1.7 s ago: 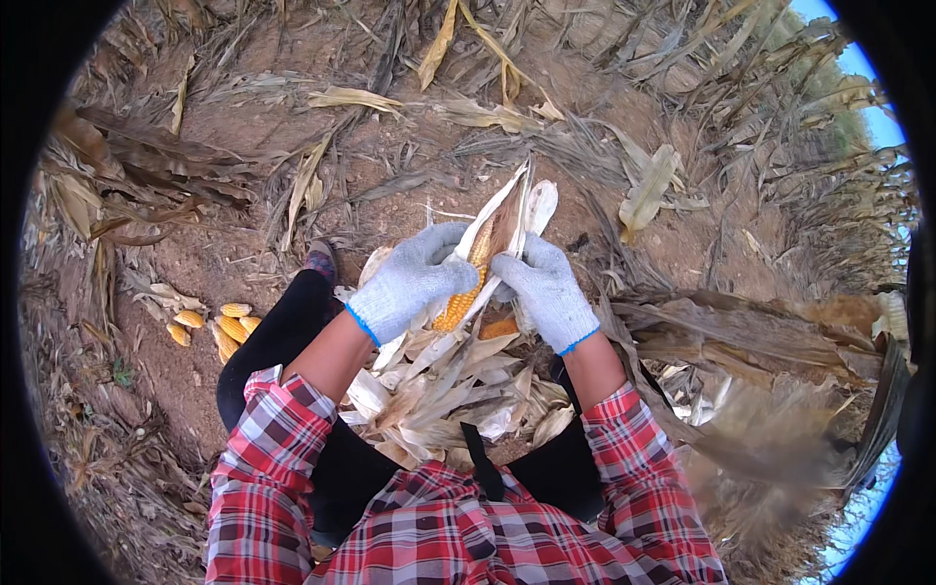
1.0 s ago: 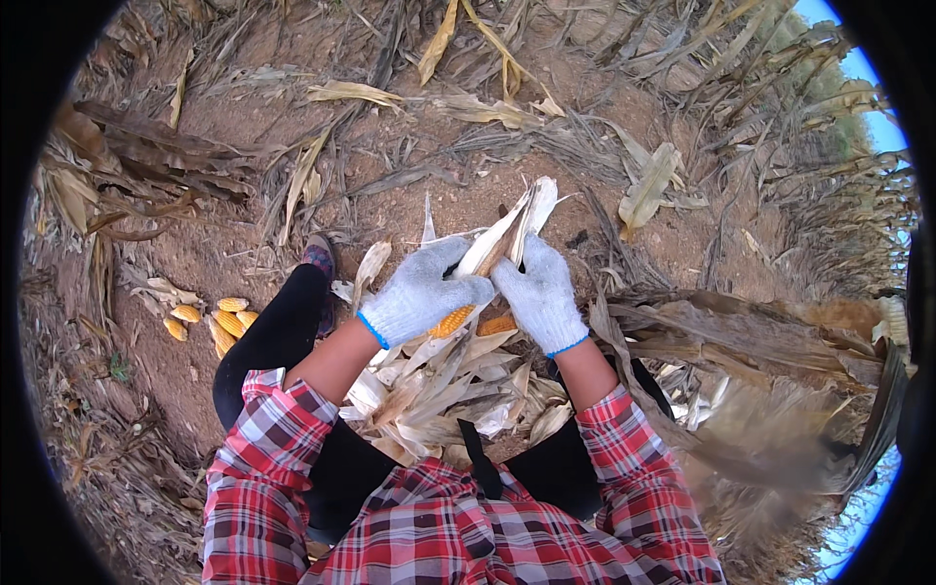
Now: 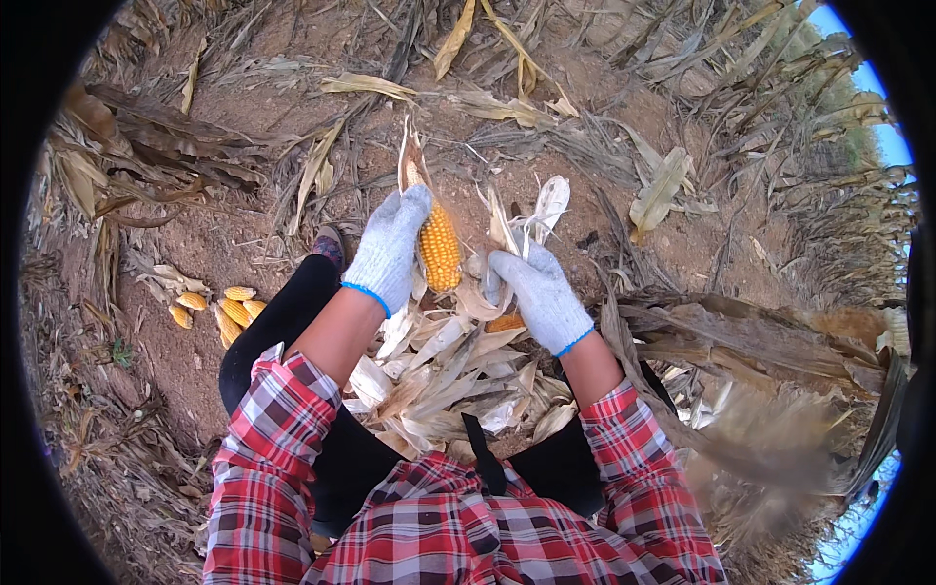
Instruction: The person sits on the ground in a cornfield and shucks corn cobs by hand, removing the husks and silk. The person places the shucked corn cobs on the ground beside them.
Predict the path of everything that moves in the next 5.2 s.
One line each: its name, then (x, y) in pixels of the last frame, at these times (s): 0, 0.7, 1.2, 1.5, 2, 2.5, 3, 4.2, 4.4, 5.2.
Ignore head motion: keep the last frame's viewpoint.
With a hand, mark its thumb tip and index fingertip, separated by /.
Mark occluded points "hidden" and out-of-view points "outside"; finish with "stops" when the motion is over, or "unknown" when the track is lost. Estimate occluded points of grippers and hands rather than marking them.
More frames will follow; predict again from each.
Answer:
yellow corn cob with dark patches: (436, 241) (461, 246) (467, 251) (463, 257) (465, 256) (470, 258) (468, 260) (472, 262) (471, 262) (488, 247)
left hand: (421, 193)/(434, 198) (438, 208)/(452, 208) (465, 221)/(447, 219) (433, 196)/(444, 216) (430, 199)/(453, 219) (464, 213)/(458, 239) (465, 217)/(438, 258) (449, 210)/(442, 266) (444, 213)/(445, 262) (444, 215)/(462, 247)
right hand: (495, 263)/(484, 261) (466, 292)/(479, 252) (470, 298)/(490, 258) (472, 306)/(486, 261) (475, 306)/(485, 256) (476, 300)/(496, 270) (475, 302)/(498, 269) (478, 303)/(494, 262) (474, 303)/(487, 256) (475, 266)/(479, 232)

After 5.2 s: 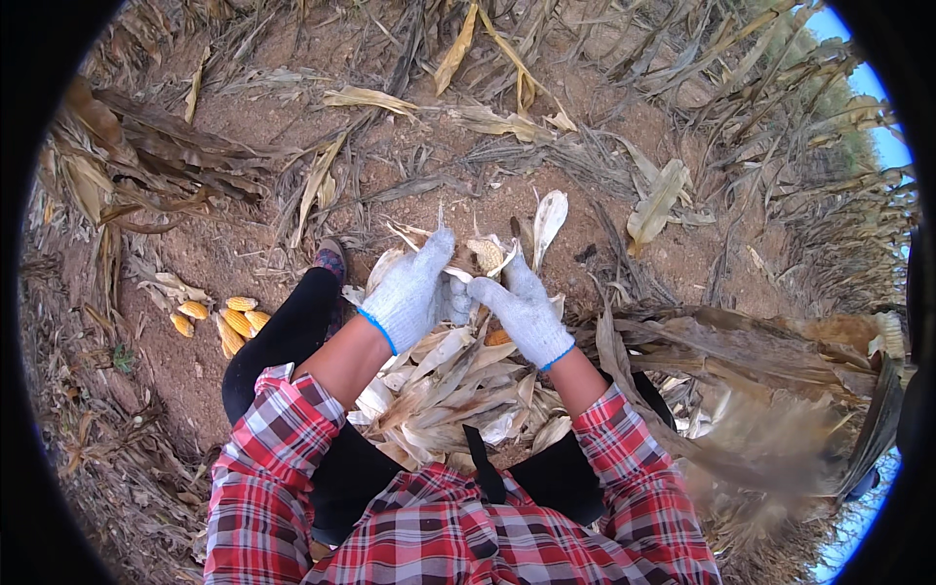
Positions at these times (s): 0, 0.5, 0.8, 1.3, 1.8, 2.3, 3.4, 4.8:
yellow corn cob with dark patches: (487, 263) (522, 258) (524, 255) (509, 267) (513, 294) (513, 290) (476, 276) (453, 264)
pale strip of corn husk: (431, 257) (421, 240) (416, 242) (433, 283) hidden hidden hidden hidden
left hand: (444, 232)/(462, 263) (390, 204)/(408, 228) (369, 201)/(396, 212) (476, 278)/(468, 273) (486, 371)/(487, 331) (489, 320)/(479, 290) (490, 289)/(488, 277) (478, 260)/(443, 239)
right hand: (475, 282)/(478, 249) (551, 238)/(524, 238) (556, 235)/(526, 235) (525, 245)/(512, 244) (522, 251)/(498, 259) (530, 246)/(505, 246) (513, 251)/(491, 242) (450, 329)/(461, 337)

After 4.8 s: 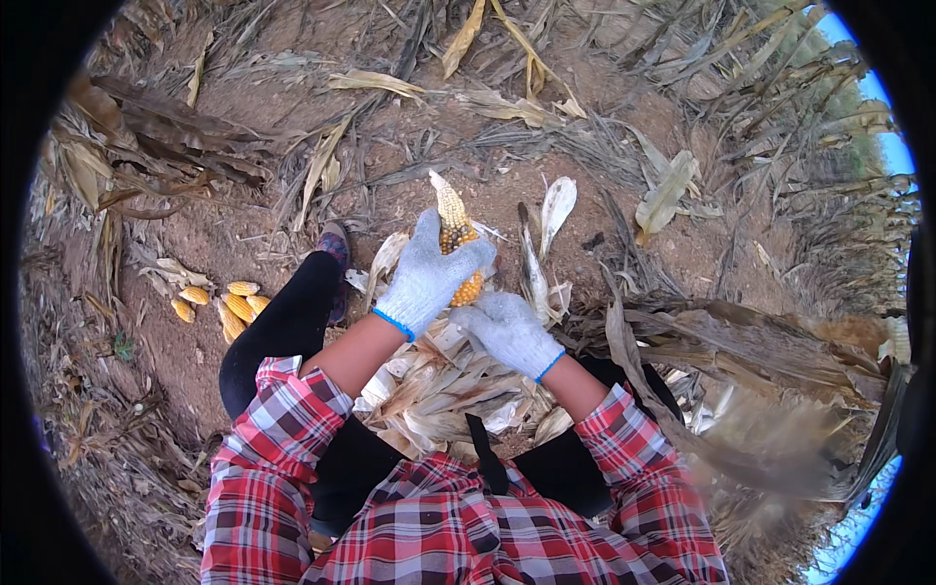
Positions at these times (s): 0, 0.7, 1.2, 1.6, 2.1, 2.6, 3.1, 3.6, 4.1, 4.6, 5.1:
yellow corn cob with dark patches: (459, 249) (443, 259) (211, 223) (207, 276) stops
plump orange corn cob: (510, 325) (510, 325) (510, 325) (501, 312) (486, 291) (467, 266) (477, 262) (476, 274) (451, 222) (479, 276) (509, 261)
left hand: (486, 246)/(450, 224) (441, 207)/(464, 226) (196, 192)/(218, 201) (120, 268)/(157, 247) (341, 175)/(371, 183) (448, 230)/(435, 217) (506, 313)/(488, 240) (500, 315)/(489, 252) (461, 227)/(464, 204) (455, 243)/(454, 246) (498, 295)/(481, 267)
right hand: (456, 316)/(466, 325) (440, 386)/(438, 372) (529, 321)/(538, 305) (504, 326)/(508, 322) (512, 332)/(512, 326) (459, 277)/(477, 233) (477, 274)/(496, 227) (515, 243)/(513, 250) (489, 293)/(494, 265) (522, 251)/(504, 238) (551, 238)/(539, 228)

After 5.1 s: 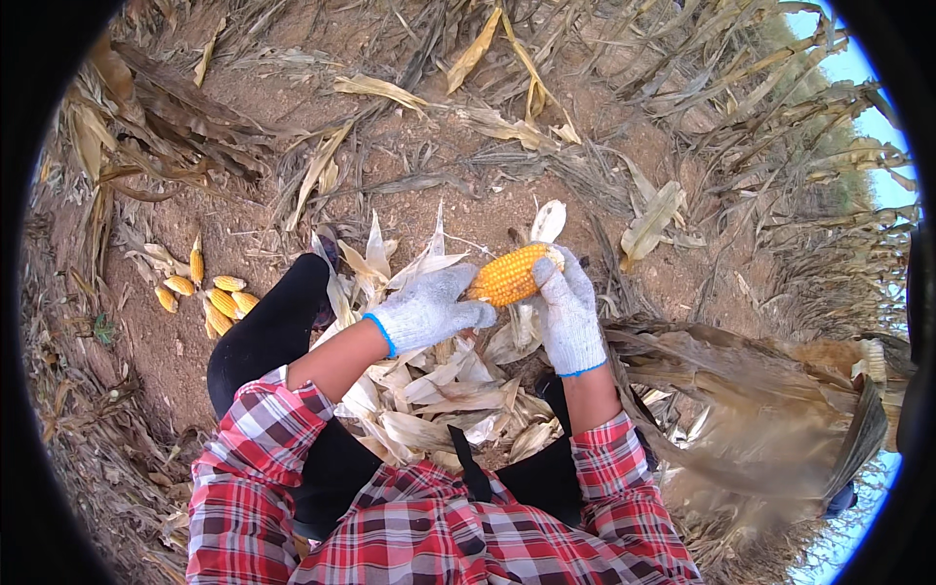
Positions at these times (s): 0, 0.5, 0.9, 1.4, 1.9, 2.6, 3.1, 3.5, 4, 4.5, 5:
plump orange corn cob: (510, 276) (521, 267) (494, 282) (524, 257) (518, 272) (443, 287) (441, 270) (507, 248) (386, 212) (219, 341) hidden
left hand: (492, 309)/(476, 281) (469, 278)/(459, 278) (453, 263)/(444, 250) (478, 328)/(474, 318) (480, 290)/(472, 268) (428, 222)/(448, 236) (405, 211)/(423, 223) (481, 313)/(476, 314) (479, 366)/(482, 358) (466, 348)/(458, 345) (455, 330)/(455, 310)
right hand: (548, 259)/(536, 248) (560, 258)/(546, 248) (491, 308)/(498, 275) (524, 268)/(527, 252) (566, 256)/(519, 253) (473, 316)/(466, 315) (470, 323)/(490, 270) (513, 287)/(502, 274) (385, 247)/(388, 234) (482, 252)/(485, 241) (511, 319)/(533, 307)

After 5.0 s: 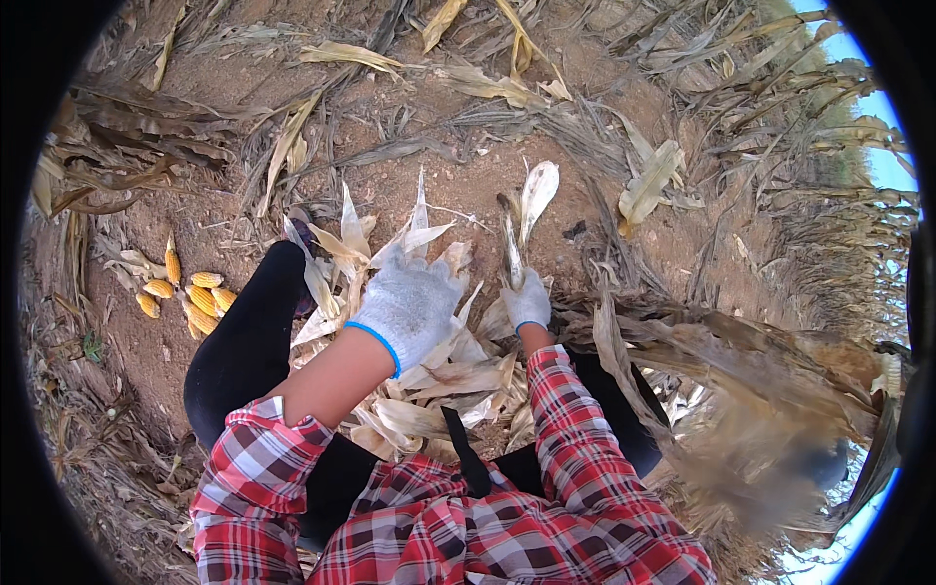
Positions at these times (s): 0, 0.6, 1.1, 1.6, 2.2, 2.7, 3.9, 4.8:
slender corn ear with grayish husk: (513, 256) (476, 238) (477, 254) (494, 268) (485, 267) (473, 262) (477, 291) (475, 291)
left hand: (442, 316)/(441, 293) (451, 272)/(432, 253) (475, 259)/(460, 254) (489, 265)/(483, 252) (485, 270)/(466, 235) (478, 256)/(446, 245) (494, 277)/(476, 258) (488, 261)/(480, 246)
right hand: (504, 291)/(527, 276) (467, 256)/(489, 230) (455, 300)/(477, 243) (510, 286)/(495, 241) (489, 285)/(496, 239) (475, 300)/(483, 248) (501, 277)/(503, 263) (499, 261)/(509, 263)

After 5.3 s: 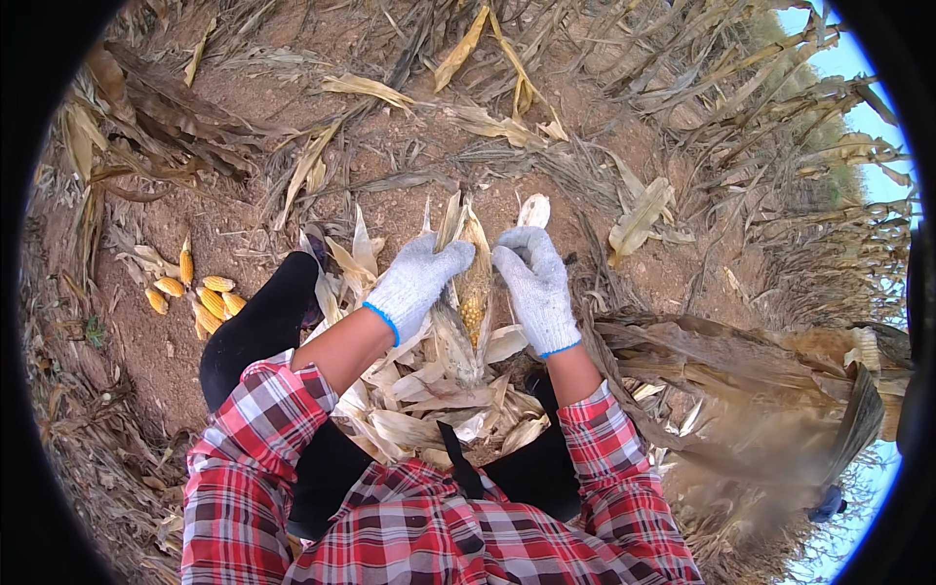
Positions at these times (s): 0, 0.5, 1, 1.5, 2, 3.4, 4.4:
slender corn ear with grayish husk: (471, 290) (469, 288) (453, 281) (464, 266) (474, 257) (472, 268) (565, 243)
left hand: (470, 248)/(473, 248) (467, 248)/(460, 251) (444, 233)/(443, 243) (441, 222)/(442, 229) (468, 255)/(454, 270) (448, 241)/(449, 258) (418, 239)/(410, 243)
right hand: (497, 254)/(500, 248) (475, 281)/(492, 262) (531, 240)/(526, 243) (468, 287)/(485, 252) (473, 279)/(478, 250) (482, 268)/(483, 254) (614, 239)/(600, 231)

